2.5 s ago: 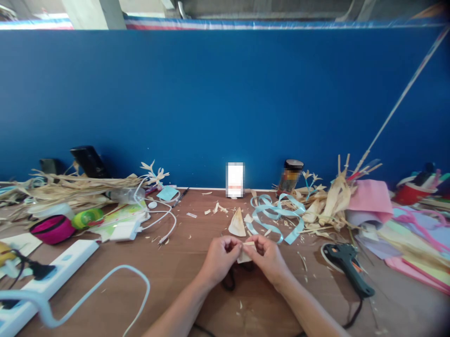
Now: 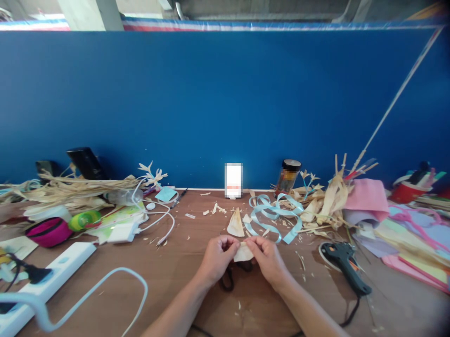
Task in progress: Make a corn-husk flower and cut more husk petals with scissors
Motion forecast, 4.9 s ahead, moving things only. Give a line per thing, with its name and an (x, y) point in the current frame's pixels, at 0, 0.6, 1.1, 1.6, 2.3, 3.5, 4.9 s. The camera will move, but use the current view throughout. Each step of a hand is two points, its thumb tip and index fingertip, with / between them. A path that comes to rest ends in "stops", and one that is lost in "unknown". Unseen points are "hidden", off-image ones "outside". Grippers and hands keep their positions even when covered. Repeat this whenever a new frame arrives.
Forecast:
small pale corn-husk piece: (243, 252) (242, 254) (242, 251) (243, 256) (242, 251) (243, 249) (234, 244)
left hand: (240, 242)/(240, 249) (241, 245)/(241, 250) (239, 243)/(241, 249) (241, 247)/(242, 252) (240, 243)/(242, 245) (239, 242)/(239, 243) (232, 236)/(234, 241)
right hand: (248, 241)/(243, 245) (244, 246)/(244, 249) (247, 242)/(243, 249) (245, 246)/(244, 250) (247, 242)/(247, 249) (248, 241)/(246, 246) (254, 235)/(253, 240)

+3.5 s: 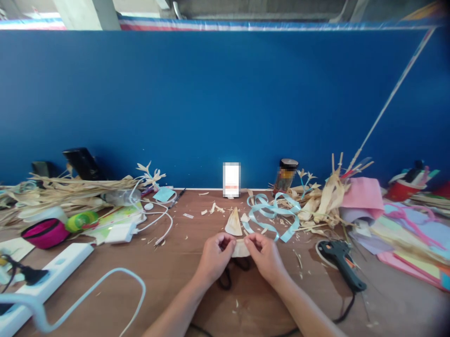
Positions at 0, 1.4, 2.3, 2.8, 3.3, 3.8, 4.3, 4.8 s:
small pale corn-husk piece: (240, 248) (231, 243) (232, 240) (217, 231) (213, 228) (210, 226) (203, 223) (192, 220)
black-handled scissors: (226, 261) (226, 261) (226, 261) (226, 258) (225, 261) (225, 262) (231, 254) (240, 248)
left hand: (237, 241)/(237, 242) (229, 235)/(232, 240) (239, 239)/(239, 240) (224, 230)/(225, 229) (218, 226)/(219, 229) (215, 225)/(217, 228) (208, 222)/(209, 221) (200, 219)/(198, 218)
right hand: (246, 239)/(244, 245) (252, 233)/(250, 239) (244, 240)/(243, 245) (235, 265)/(238, 256) (235, 265)/(236, 257) (231, 270)/(232, 253) (242, 259)/(234, 253) (241, 247)/(234, 240)

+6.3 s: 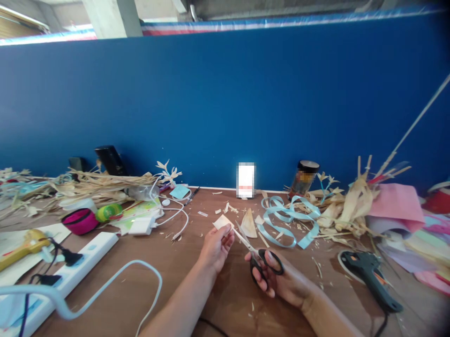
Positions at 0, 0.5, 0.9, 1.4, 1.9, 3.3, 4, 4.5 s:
right hand: (265, 252)/(248, 257) (266, 251)/(249, 256) (267, 250)/(249, 256) (268, 251)/(251, 258) (269, 249)/(251, 254) (262, 251)/(252, 258) (253, 264)/(248, 257) (258, 271)/(252, 253)

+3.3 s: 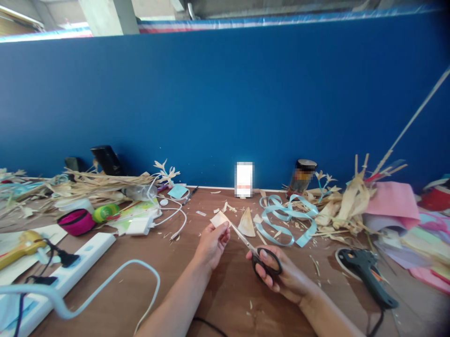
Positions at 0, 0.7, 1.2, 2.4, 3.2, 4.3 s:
small pale corn-husk piece: (219, 221) (216, 220) (214, 220) (246, 236) (244, 238) (235, 228)
black-handled scissors: (255, 252) (252, 257) (246, 255) (251, 263) stops
left hand: (228, 223)/(226, 223) (223, 221)/(222, 220) (222, 222)/(220, 218) (256, 246)/(254, 239) (257, 247)/(255, 241) (244, 233)/(243, 235)
right hand: (260, 249)/(250, 256) (251, 263)/(247, 256) (257, 269)/(250, 251) (256, 250)/(253, 243) (261, 247)/(258, 249) (275, 229)/(272, 237)

